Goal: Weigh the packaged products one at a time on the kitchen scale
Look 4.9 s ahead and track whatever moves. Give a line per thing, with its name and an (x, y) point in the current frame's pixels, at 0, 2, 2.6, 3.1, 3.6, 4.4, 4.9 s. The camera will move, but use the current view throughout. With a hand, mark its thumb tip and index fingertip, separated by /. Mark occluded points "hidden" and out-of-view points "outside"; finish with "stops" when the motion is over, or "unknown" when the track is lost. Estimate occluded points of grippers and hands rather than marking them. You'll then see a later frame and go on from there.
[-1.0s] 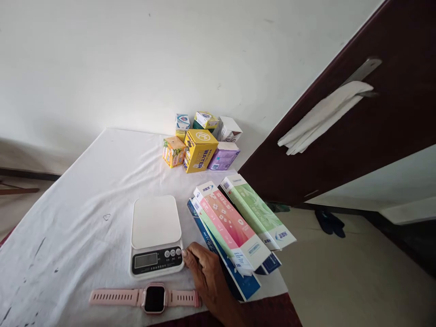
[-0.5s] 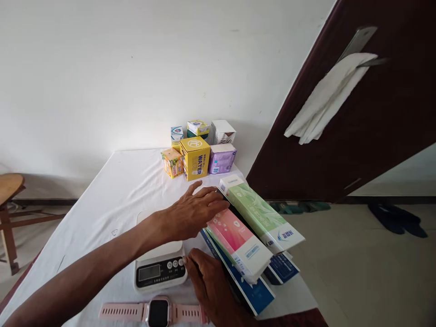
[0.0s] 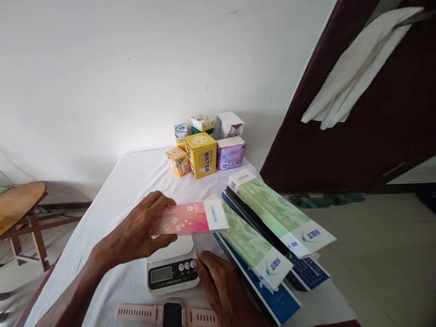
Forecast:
pink toothpaste box: (183, 219) (129, 169) stops
green toothpaste box: (251, 245) (251, 245) (245, 246) (193, 217) (161, 229) (147, 209) (120, 166)
left hand: (172, 233)/(176, 212) (132, 172)/(126, 161) (235, 245)/(255, 215) (195, 226)/(200, 201) (160, 240)/(163, 216) (142, 215)/(143, 198) (118, 170)/(116, 163)

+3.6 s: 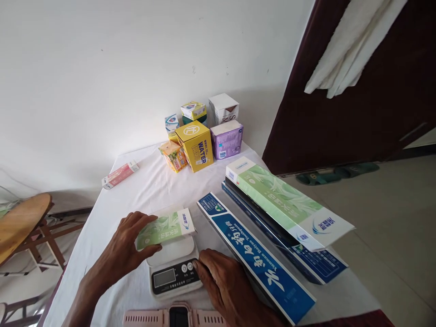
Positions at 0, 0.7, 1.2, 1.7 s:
green toothpaste box: (162, 230) (145, 211) (115, 170) (121, 166)
left hand: (158, 245)/(159, 219) (139, 220)/(138, 202) (112, 174)/(110, 167) (134, 172)/(127, 160)

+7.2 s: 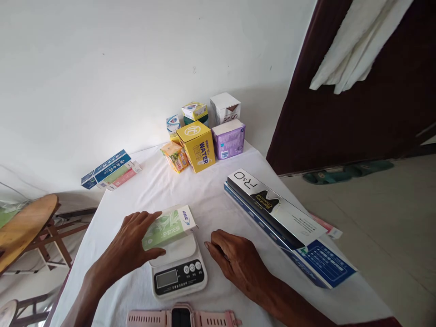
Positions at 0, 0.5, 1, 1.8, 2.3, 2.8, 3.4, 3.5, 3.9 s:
green toothpaste box: (167, 228) (144, 203) (125, 182) (125, 187) stops
black and white R&O toothpaste box: (274, 208) (274, 208) (274, 208) (274, 208) (261, 200) (162, 226) (162, 226) (157, 222) (118, 175)
left hand: (160, 248)/(161, 215) (141, 216)/(136, 198) (125, 189)/(122, 178) (210, 193)/(216, 165) (243, 202)/(251, 190) (156, 237)/(156, 224) (158, 240)/(160, 220) (151, 232)/(154, 219) (118, 181)/(114, 174)

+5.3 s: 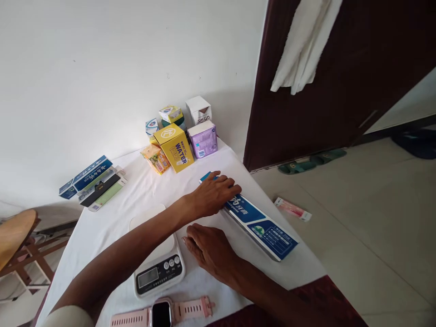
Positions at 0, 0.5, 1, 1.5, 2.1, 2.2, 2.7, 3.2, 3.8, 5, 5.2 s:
blue toothpaste box: (248, 215) (153, 201) (140, 229) (132, 232) (83, 189) (82, 188) (85, 187) (68, 197) stops
yellow WATER box: (174, 147) (174, 147) (174, 147) (174, 147) (174, 147) (174, 147) (174, 147) (174, 147) (176, 148) (121, 228) (122, 229)
left hand: (224, 199)/(236, 196) (146, 215)/(142, 200) (132, 246)/(131, 227) (144, 245)/(141, 218) (91, 191)/(86, 183) (90, 186)/(85, 180) (90, 187)/(88, 179) (136, 173)/(127, 157) (177, 152)/(163, 130) (121, 259)/(79, 196) (122, 268)/(77, 206)
right hand: (181, 242)/(182, 237) (186, 237)/(193, 249) (183, 236)/(197, 247) (175, 205)/(180, 208) (175, 208)/(178, 213) (175, 208)/(179, 213) (175, 209)/(178, 213) (177, 208)/(179, 214) (181, 209)/(181, 212) (178, 209)/(179, 213) (177, 209)/(179, 213)

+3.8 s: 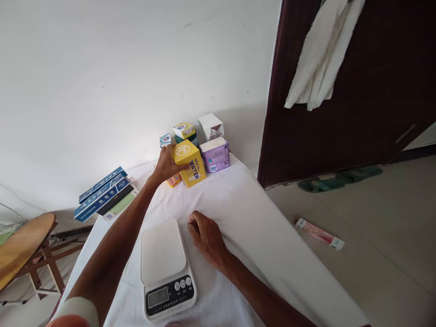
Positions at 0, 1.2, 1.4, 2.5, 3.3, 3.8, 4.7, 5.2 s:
yellow WATER box: (189, 163) (137, 242) (138, 242) (116, 202) stops
orange tissue pack: (174, 180) (174, 180) (174, 180) (174, 180) (174, 180) (169, 172) (146, 241) (145, 241)
left hand: (190, 167)/(177, 145) (135, 273)/(102, 207) (136, 283)/(99, 216) (122, 210)/(101, 201) (136, 195)/(105, 174) (175, 176)/(160, 161) (150, 256)/(136, 220) (153, 264)/(128, 215)

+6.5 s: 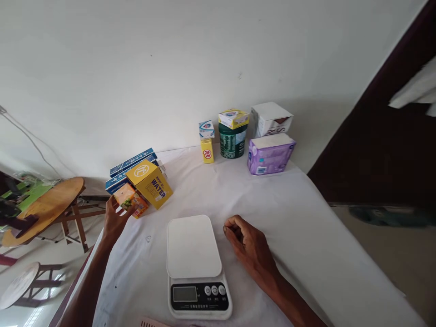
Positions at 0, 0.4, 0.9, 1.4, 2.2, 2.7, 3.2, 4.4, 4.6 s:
white and blue soap box: (206, 129) (206, 129) (208, 126) (202, 123) (190, 243) (190, 243) (143, 183) (142, 165) (142, 165)
left hand: (137, 206)/(118, 196) (183, 197)/(167, 176) (222, 138)/(203, 122) (207, 130)/(199, 121) (185, 261)/(183, 230) (189, 256)/(179, 222) (144, 195)/(134, 177) (251, 124)/(237, 100) (251, 125)/(234, 109)
right hand: (226, 228)/(228, 234) (230, 228)/(232, 236) (234, 229)/(235, 236) (235, 229)/(236, 236) (229, 229)/(230, 236) (226, 228)/(228, 235) (226, 229)/(227, 235) (234, 229)/(234, 236) (235, 230)/(234, 235)

